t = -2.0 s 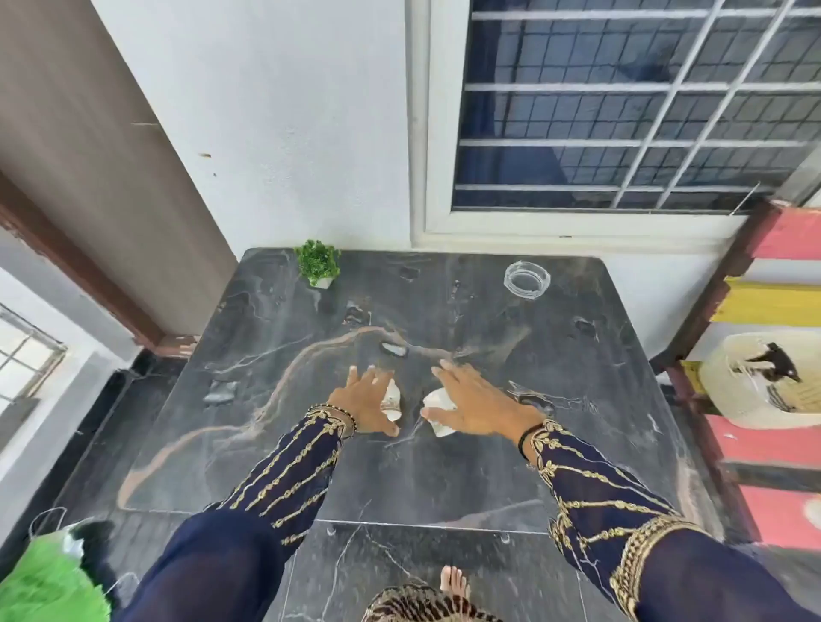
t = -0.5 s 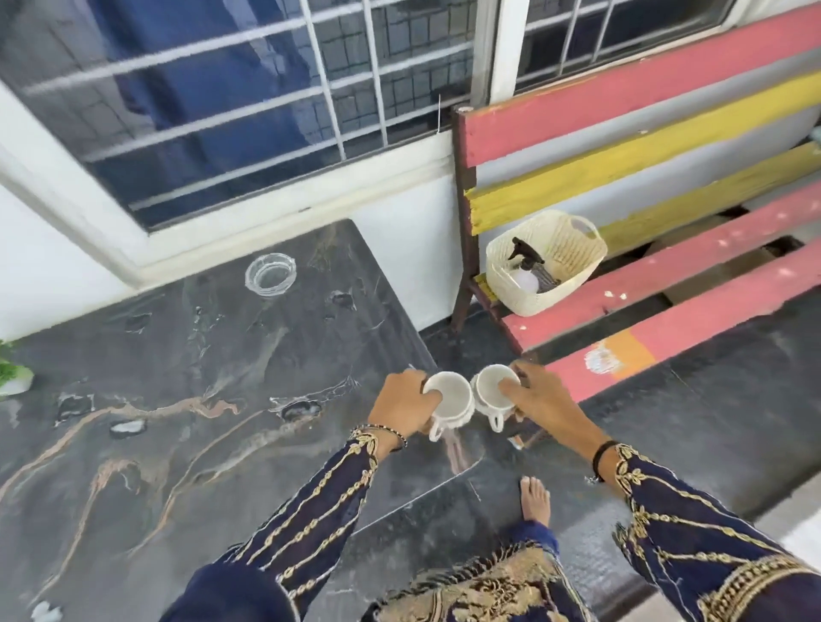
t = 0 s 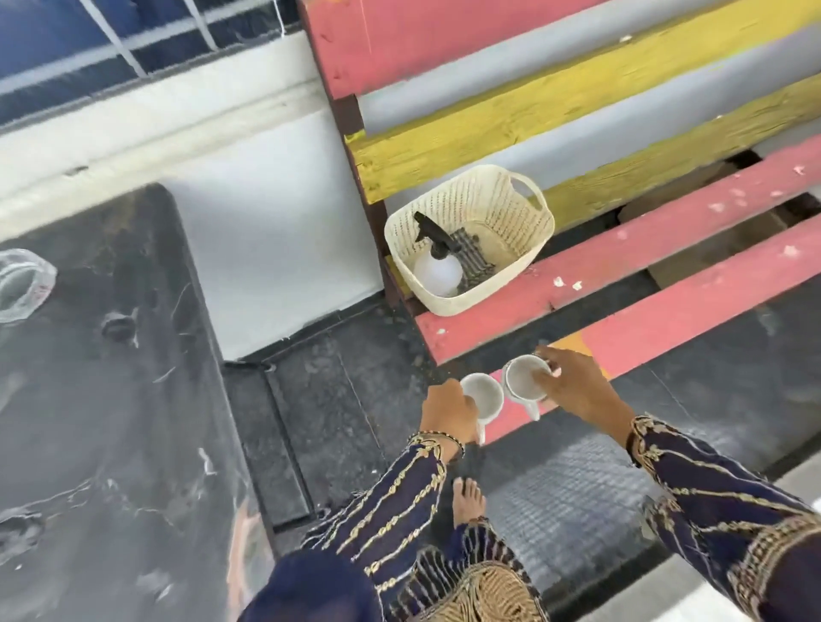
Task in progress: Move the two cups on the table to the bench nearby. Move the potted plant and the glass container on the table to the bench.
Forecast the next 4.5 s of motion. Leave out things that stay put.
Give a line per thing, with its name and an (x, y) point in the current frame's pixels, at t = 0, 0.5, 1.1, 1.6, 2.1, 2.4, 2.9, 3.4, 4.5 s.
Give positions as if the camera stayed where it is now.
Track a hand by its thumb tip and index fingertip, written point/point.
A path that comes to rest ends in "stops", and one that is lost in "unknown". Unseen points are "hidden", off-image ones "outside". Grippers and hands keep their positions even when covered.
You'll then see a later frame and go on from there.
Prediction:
small green potted plant: outside outside outside outside outside outside outside outside (508, 290)
clear glass container: (18, 285) (18, 285) (18, 285) (18, 285) (18, 285) (18, 285) (18, 285) (23, 343) (559, 318)
left hand: (463, 396)/(452, 392) (482, 399)/(474, 387) (470, 380)/(445, 372) (223, 321)/(227, 318) outside outside outside outside (507, 278)/(513, 262)
right hand: (534, 377)/(533, 364) (548, 381)/(542, 369) (529, 367)/(535, 348) (253, 327)/(262, 323) outside outside (16, 305)/(53, 307) (27, 349)/(61, 354) (584, 326)/(586, 322)

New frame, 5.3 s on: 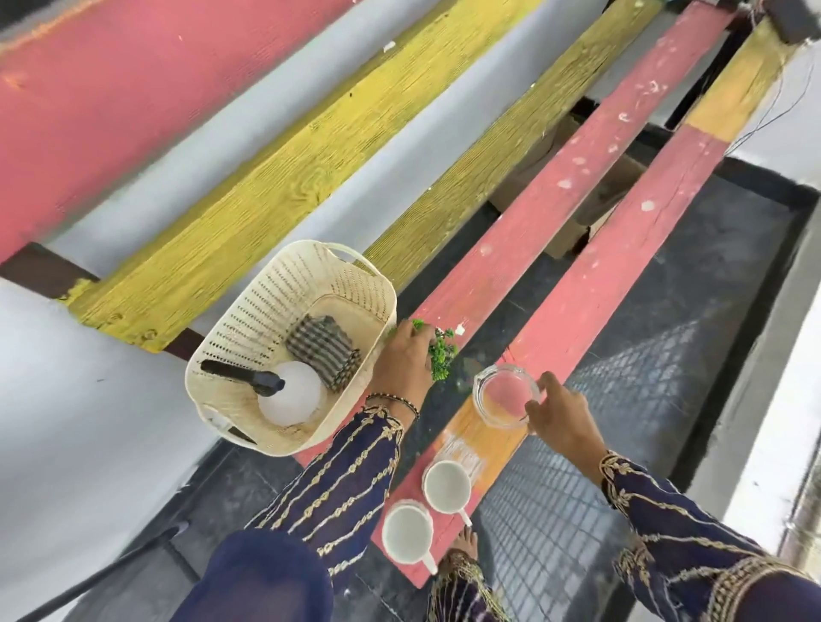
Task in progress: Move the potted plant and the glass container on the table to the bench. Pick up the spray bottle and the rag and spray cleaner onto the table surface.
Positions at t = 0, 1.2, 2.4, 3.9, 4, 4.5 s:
small green potted plant: (436, 351) (453, 306) (446, 315) stops
clear glass container: (505, 395) (513, 377) (487, 379) hidden hidden hidden
white spray bottle with black nozzle: (278, 389) (278, 389) (276, 388) outside outside hidden
checkered rag: (323, 350) (323, 350) (323, 350) (17, 577) outside hidden
left hand: (426, 354)/(434, 338) (444, 315)/(457, 290) (196, 342)/(211, 346) outside outside unknown
right hand: (534, 402)/(536, 389) (533, 366)/(554, 353) (258, 378)/(266, 373) outside unknown

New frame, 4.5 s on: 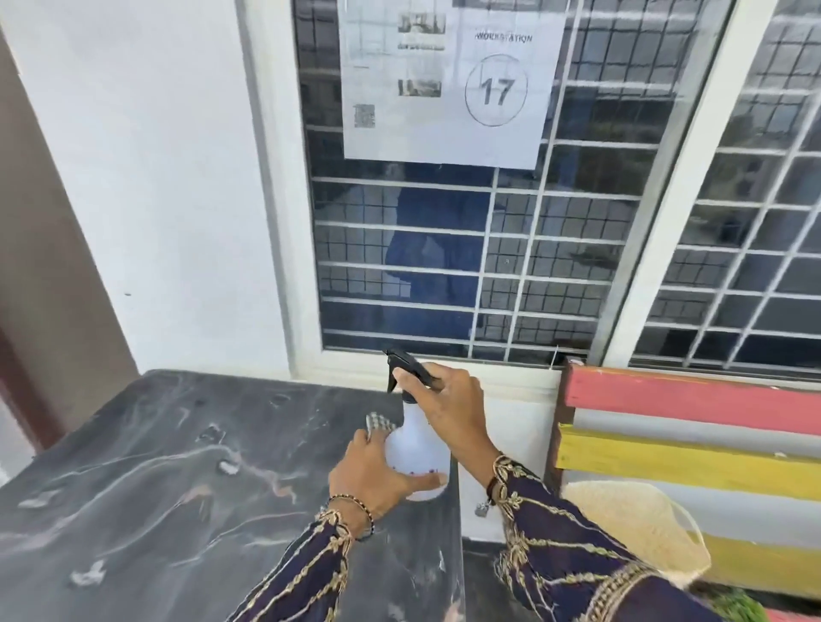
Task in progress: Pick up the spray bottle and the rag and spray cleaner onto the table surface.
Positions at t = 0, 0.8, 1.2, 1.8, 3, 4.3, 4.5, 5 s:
white spray bottle with black nozzle: (417, 440) (223, 491) (171, 489) (163, 422) (131, 563) (257, 457) (266, 431) (291, 423)
checkered rag: (378, 430) (126, 512) (64, 523) (80, 448) outside (147, 444) (169, 431) (196, 417)
left hand: (447, 475)/(399, 433) (162, 488)/(133, 489) (93, 506)/(67, 505) (88, 457)/(84, 441) outside (153, 428)/(148, 427) (174, 418)/(171, 415) (201, 403)/(200, 402)
right hand: (399, 369)/(410, 395) (147, 443)/(172, 474) (93, 439)/(121, 471) (119, 367)/(152, 403) (36, 507)/(95, 544) (222, 387)/(250, 423) (230, 372)/(255, 409) (273, 360)/(288, 397)

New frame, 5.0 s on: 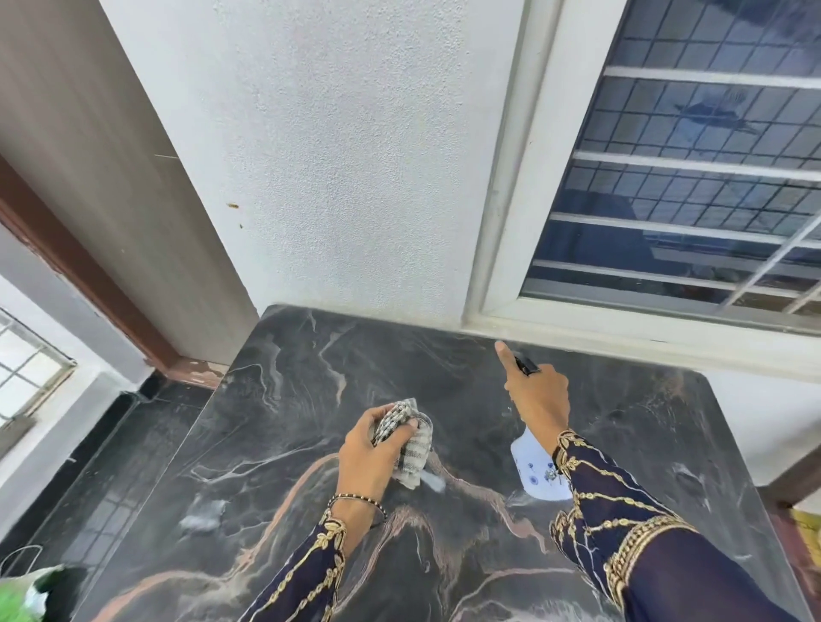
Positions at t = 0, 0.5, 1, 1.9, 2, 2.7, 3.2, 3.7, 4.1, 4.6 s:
white spray bottle with black nozzle: (539, 445) (644, 557) outside outside outside outside outside outside outside outside
checkered rag: (407, 440) (433, 497) outside outside outside (638, 585) (634, 510) (674, 552) outside outside
left hand: (417, 424)/(404, 413) (439, 494)/(429, 472) outside/(409, 609) outside outside (673, 603)/(628, 546) (657, 529)/(627, 483) (695, 569)/(669, 521) outside outside
right hand: (499, 342)/(510, 390) (590, 407)/(597, 455) outside outside outside (751, 531)/(751, 581) (767, 402)/(770, 451) outside/(815, 552) outside outside

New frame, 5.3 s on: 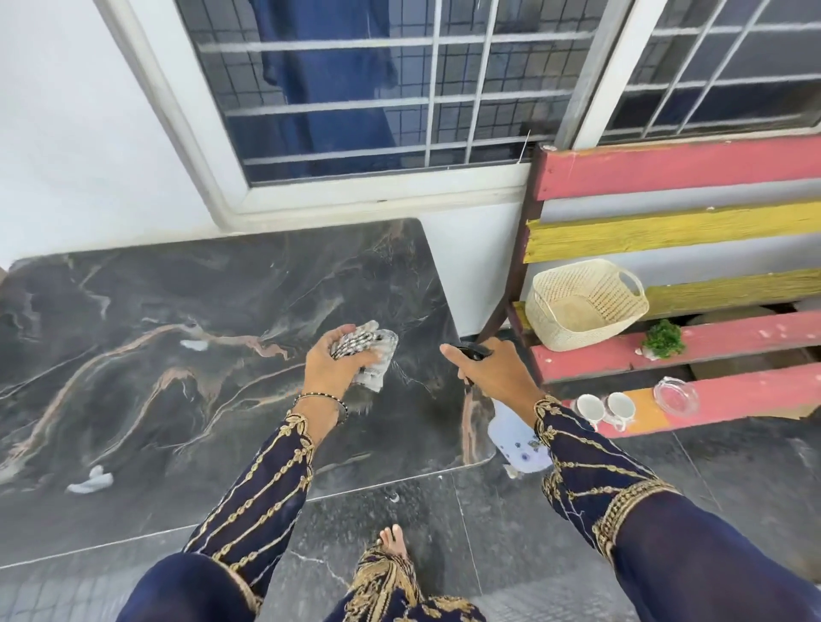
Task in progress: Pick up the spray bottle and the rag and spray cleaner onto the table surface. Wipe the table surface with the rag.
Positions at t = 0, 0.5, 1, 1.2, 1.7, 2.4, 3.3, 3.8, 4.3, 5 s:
white spray bottle with black nozzle: (512, 423) (585, 332) (602, 287) (591, 292) (564, 306) (572, 304) (572, 304) hidden hidden hidden
checkered rag: (368, 353) (482, 297) (532, 270) (531, 271) (530, 278) (510, 285) (227, 398) (66, 412) outside outside
left hand: (376, 357)/(357, 331) (483, 284)/(480, 284) (534, 259)/(530, 260) (533, 261)/(528, 261) (531, 269)/(526, 271) (502, 248)/(502, 264) (192, 390)/(207, 388) (58, 432)/(38, 417) outside outside
right hand: (443, 345)/(465, 375) (562, 265)/(579, 284) (609, 252)/(621, 266) (591, 259)/(607, 275) (565, 288)/(579, 298) (526, 276)/(518, 280) (232, 336)/(232, 353) (58, 393)/(61, 387) outside outside

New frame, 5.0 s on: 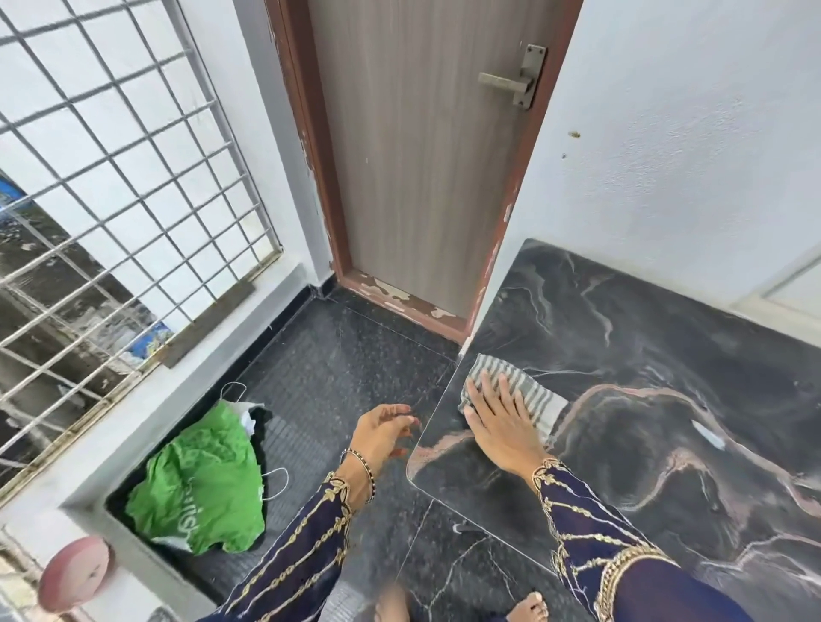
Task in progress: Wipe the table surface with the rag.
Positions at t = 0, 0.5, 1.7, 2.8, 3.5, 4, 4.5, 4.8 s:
checkered rag: (514, 398) (472, 474) (501, 355) (578, 266) (550, 371) (545, 509) (587, 408) (608, 328)
left hand: (410, 418)/(411, 411) (417, 421)/(426, 417) (487, 372)/(493, 371) (513, 369)/(508, 305) (499, 385)/(500, 350) (510, 455)/(520, 426) (543, 411)/(541, 389) (597, 369)/(560, 322)
right hand: (470, 407)/(472, 374) (440, 514)/(429, 470) (484, 383)/(468, 361) (557, 275)/(553, 251) (519, 391)/(507, 363) (508, 538)/(498, 493) (558, 430)/(542, 399) (586, 341)/(566, 320)

